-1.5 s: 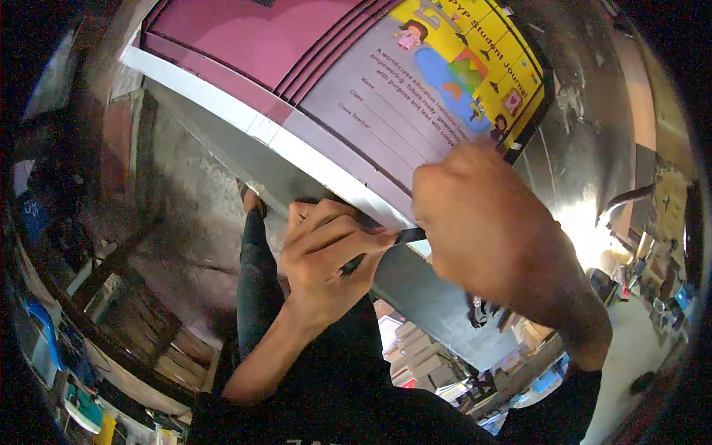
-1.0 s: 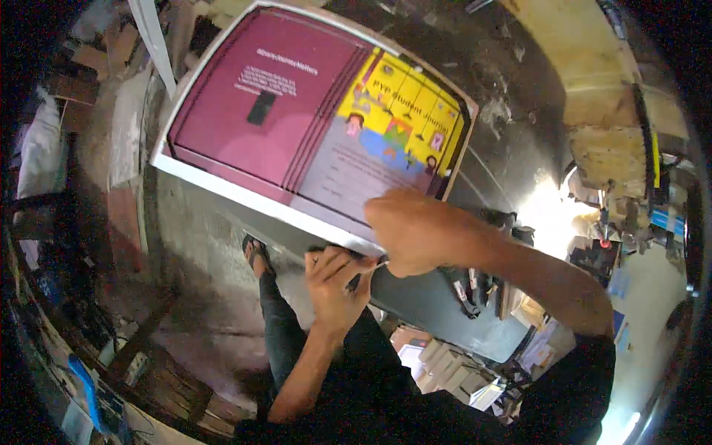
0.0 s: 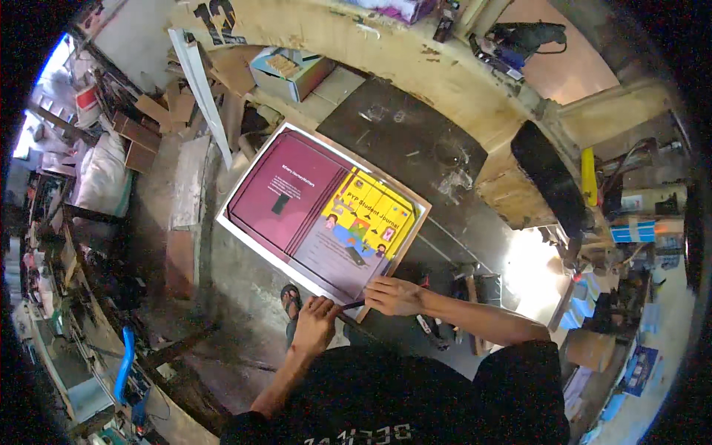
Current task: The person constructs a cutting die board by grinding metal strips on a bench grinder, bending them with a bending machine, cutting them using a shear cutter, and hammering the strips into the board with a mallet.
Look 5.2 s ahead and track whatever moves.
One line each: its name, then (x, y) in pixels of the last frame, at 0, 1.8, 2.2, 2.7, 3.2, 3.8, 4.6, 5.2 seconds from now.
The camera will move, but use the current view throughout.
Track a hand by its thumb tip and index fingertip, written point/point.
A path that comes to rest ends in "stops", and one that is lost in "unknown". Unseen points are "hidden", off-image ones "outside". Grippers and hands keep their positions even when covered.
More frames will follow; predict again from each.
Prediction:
bent steel strip: (403, 245) (386, 257) (122, 340) (74, 376) (90, 393) (104, 398) (104, 400) (107, 405)
blue bending machine lever: (127, 362) (127, 362) (127, 362) (127, 362) (138, 370) (122, 387) (122, 388) (136, 371)
left hand: (332, 316)/(338, 308) (319, 316)/(325, 306) (185, 363)/(179, 363) (115, 413)/(108, 412) (136, 426)/(130, 424) stops
right hand: (376, 302)/(371, 298) (409, 183)/(410, 178) unknown

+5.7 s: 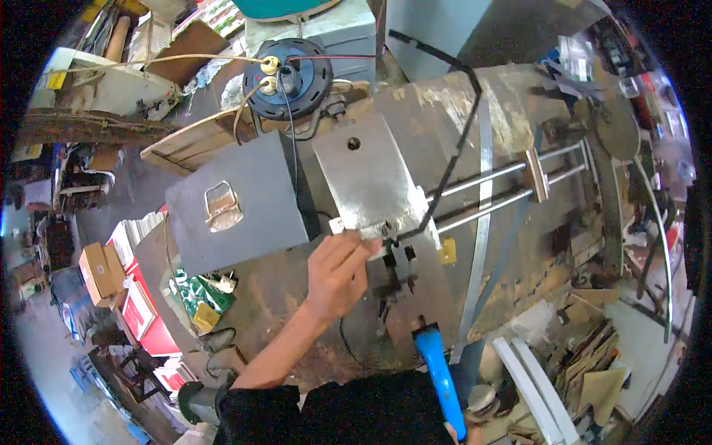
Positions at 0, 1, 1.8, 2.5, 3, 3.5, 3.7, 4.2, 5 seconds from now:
bent steel strip: (461, 145) (469, 157) (462, 154) (446, 152) (404, 139) (399, 143) (426, 149) (431, 341) outside
blue bending machine lever: (443, 382) (445, 388) (444, 389) (438, 378) (433, 369) (435, 372) (435, 368) (457, 394) (457, 394)
left hand: (370, 250)/(369, 252) (363, 265)/(376, 245) (360, 261)/(375, 243) (365, 244)/(370, 237) (359, 227)/(364, 224) (361, 227)/(364, 224) (367, 236)/(374, 234) outside (261, 384)/(232, 384)
right hand: (447, 427)/(451, 425) (450, 436)/(453, 435) (448, 437)/(460, 426) (438, 426)/(449, 419) (438, 416)/(448, 411) (439, 418)/(451, 414) (439, 414)/(452, 412) outside outside

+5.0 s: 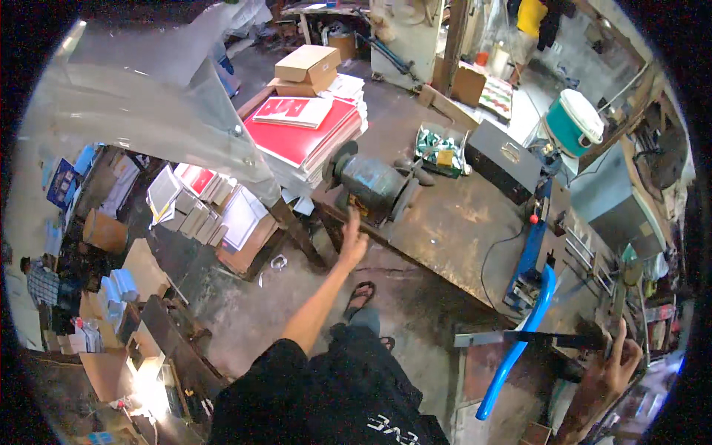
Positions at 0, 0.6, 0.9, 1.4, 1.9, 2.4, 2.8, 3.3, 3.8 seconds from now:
bent steel strip: (528, 338) (464, 337) (365, 283) (332, 269) (339, 232) (329, 230) (382, 271) (429, 300) (411, 323)
left hand: (366, 236)/(350, 207) (340, 296)/(376, 262) (307, 223)/(359, 216) (263, 220)/(283, 221) (282, 196)/(286, 196) (276, 206)/(280, 205) (371, 258)/(373, 254) (335, 236)/(347, 246) (325, 333)/(332, 336)
right hand: (606, 350)/(625, 324) (550, 316)/(554, 321) (452, 258)/(460, 280) (408, 262)/(420, 282) (406, 238)/(411, 234) (396, 232)/(398, 233) (446, 249)/(446, 253) (491, 267)/(490, 258) (436, 232)/(435, 219)

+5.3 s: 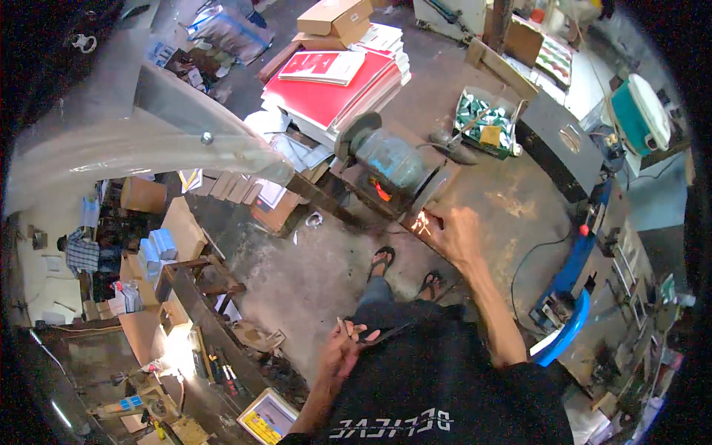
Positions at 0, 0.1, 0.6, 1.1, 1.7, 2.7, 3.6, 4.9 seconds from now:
bent steel strip: (414, 320) (417, 318) (412, 318) (414, 313) (414, 310) (508, 314) (243, 384) (264, 403)
wooden die board with printed journal cover: (273, 423) (273, 423) (273, 423) (273, 423) (273, 423) (273, 423) (273, 423) (286, 443)
black mallet with pale tip: hidden hidden hidden hidden hidden hidden (189, 378) (201, 367)
left hand: (344, 322)/(350, 332) (344, 325)/(347, 334) (346, 328)/(344, 329) (340, 332)/(338, 330) (328, 321)/(337, 328) (348, 194)/(340, 208) (276, 408)/(267, 406) (253, 396)/(252, 405)
right hand: (430, 218)/(428, 210) (427, 220)/(426, 212) (428, 219)/(427, 209) (426, 219)/(429, 218) (425, 218)/(425, 213) (615, 240)/(628, 219) (230, 362)/(226, 363) (207, 374)/(197, 374)

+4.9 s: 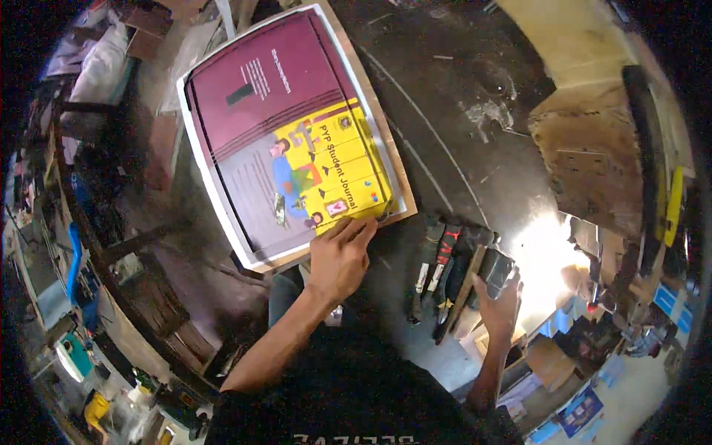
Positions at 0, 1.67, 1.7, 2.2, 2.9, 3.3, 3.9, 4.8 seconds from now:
bent steel strip: (328, 237) (319, 238) (319, 238) (314, 236) (311, 236) (314, 236) (320, 236) (340, 219)
wooden die board with printed journal cover: (289, 131) (275, 134) (275, 134) (272, 134) (269, 128) (269, 129) (280, 130) (279, 130)
black mallet with pale tip: (495, 270) (477, 272) (475, 278) (429, 258) (491, 130) (449, 122) (439, 127) (413, 227)
left hand: (358, 247)/(370, 222) (319, 254)/(328, 235) (320, 254)/(330, 235) (321, 257)/(330, 234) (326, 259)/(332, 234) (329, 258)/(333, 235) (342, 254)/(347, 225) (310, 255)/(315, 241)
right hand: (479, 272)/(511, 262) (461, 264)/(476, 217) (458, 277)/(471, 230) (399, 291)/(433, 230) (466, 134)/(481, 78) (452, 125)/(463, 75) (445, 120)/(446, 86) (402, 233)/(411, 208)

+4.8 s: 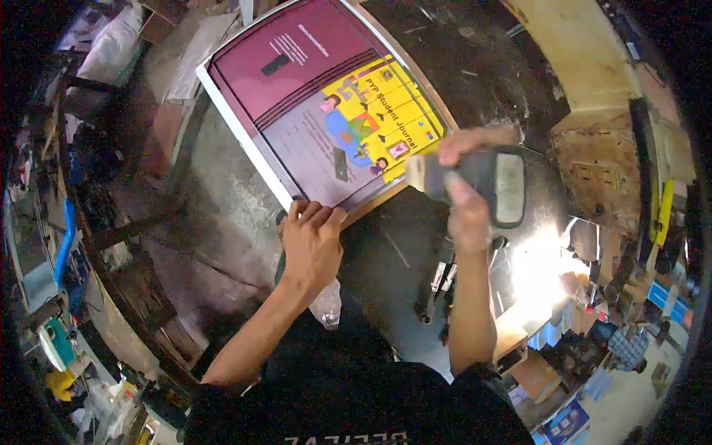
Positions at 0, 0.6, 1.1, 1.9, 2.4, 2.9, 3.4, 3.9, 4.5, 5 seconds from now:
bent steel strip: (380, 186) (395, 179) stops
wooden die board with printed journal cover: (323, 98) (306, 102) (312, 109) (322, 110) (320, 106) (319, 107) (316, 117) (305, 126) stops
black mallet with pale tip: (469, 181) (375, 232) (401, 296) (346, 316) (333, 265) (397, 273) (434, 250) (483, 140) (552, 134) (525, 182)
left hand: (330, 235)/(339, 218) (270, 211)/(267, 151) (310, 225)/(322, 179) (321, 216)/(350, 186) (308, 203)/(320, 152) (304, 207)/(310, 171) (289, 225)/(294, 193) (251, 237)/(246, 229) (238, 205)/(232, 193) (253, 208)/(237, 187)
right hand: (469, 177)/(479, 153) (366, 262)/(403, 218) (441, 323)/(472, 283) (337, 315)/(387, 300) (305, 267)/(350, 238) (428, 285)/(435, 273) (444, 262)/(483, 239) (516, 133)/(502, 99) (531, 137)/(544, 102) (566, 180)/(557, 148)

